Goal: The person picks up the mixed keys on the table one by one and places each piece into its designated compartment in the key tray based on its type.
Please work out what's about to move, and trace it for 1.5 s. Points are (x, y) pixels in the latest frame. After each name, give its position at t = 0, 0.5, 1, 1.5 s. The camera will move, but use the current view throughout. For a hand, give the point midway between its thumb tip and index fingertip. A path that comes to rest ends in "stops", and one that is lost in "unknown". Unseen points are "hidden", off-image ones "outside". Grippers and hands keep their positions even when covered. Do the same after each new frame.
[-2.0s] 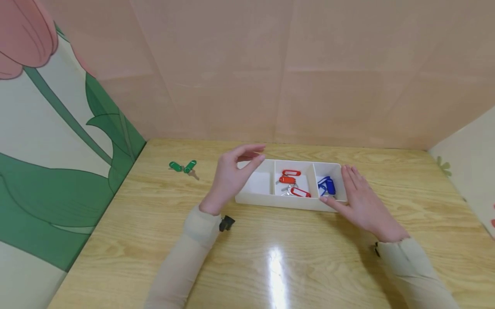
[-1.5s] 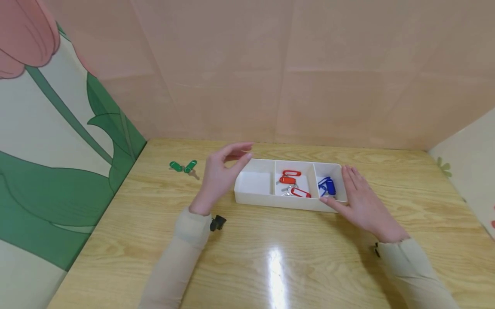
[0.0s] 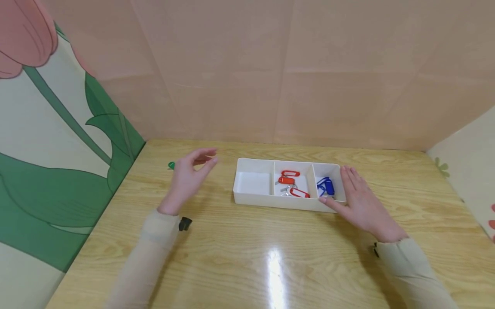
left hand: (226, 155) (217, 149) (212, 142) (211, 142)

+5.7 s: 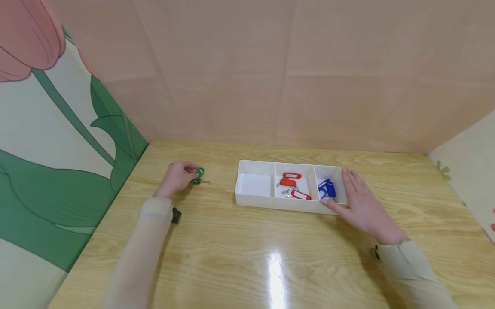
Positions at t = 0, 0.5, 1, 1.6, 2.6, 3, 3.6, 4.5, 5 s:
key with green tag: (200, 174) (200, 171) (201, 170) (203, 166) (211, 159) (216, 158) (221, 158) (237, 156) (249, 162)
left hand: (208, 171) (208, 169) (210, 167) (211, 164) (219, 155) (224, 155) (228, 155) (245, 154) (258, 160)

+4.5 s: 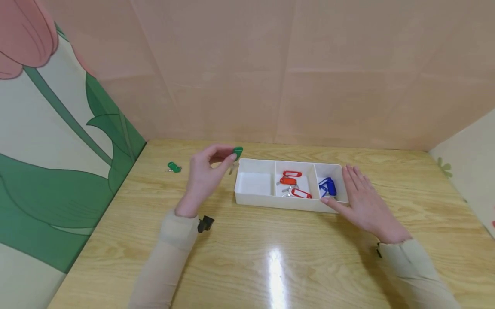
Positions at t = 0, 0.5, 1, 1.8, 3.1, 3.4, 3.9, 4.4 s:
key with green tag: (237, 155) (249, 161) (258, 165) (258, 166) (259, 181) stops
left hand: (245, 153) (258, 159) (267, 162) (267, 163) (256, 158) (250, 157) (243, 157) (234, 158)

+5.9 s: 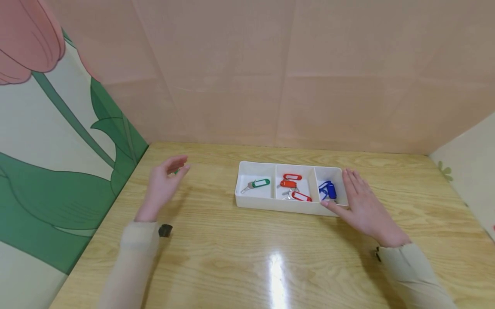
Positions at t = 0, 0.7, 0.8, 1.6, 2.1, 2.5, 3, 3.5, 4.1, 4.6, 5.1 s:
key with green tag: (176, 171) (176, 171) (176, 171) (176, 171) (176, 171) (177, 171) (179, 174) (186, 179) (189, 181) (192, 182) (193, 179)
left hand: (197, 161) (187, 159) (186, 157) (183, 153) (183, 156) (183, 160) (186, 164) (193, 175) (195, 181) (197, 184) (199, 182)

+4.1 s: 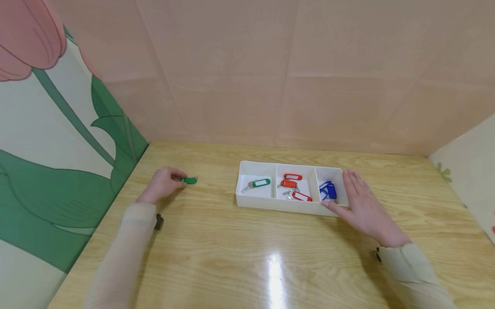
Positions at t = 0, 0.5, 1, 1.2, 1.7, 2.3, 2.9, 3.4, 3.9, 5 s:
key with green tag: (189, 180) (193, 181) (194, 178) (194, 176) (193, 175) (191, 171) (194, 168) (199, 167) (203, 164) (222, 165)
left hand: (195, 180) (197, 183) (199, 181) (199, 179) (200, 174) (200, 171) (204, 166) (208, 161) (212, 159) (228, 160)

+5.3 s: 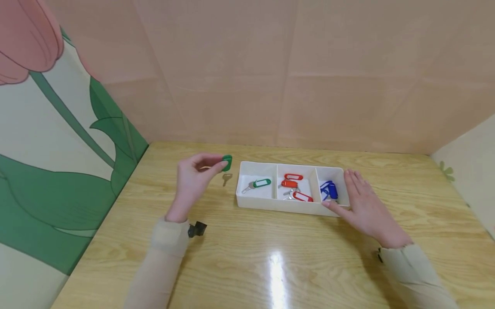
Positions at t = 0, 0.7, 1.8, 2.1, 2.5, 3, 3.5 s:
key with green tag: (227, 165) (244, 165) (259, 168) (260, 169) (259, 171) (259, 173) (266, 190)
left hand: (233, 161) (252, 161) (268, 164) (270, 165) (270, 166) (271, 169) (273, 170)

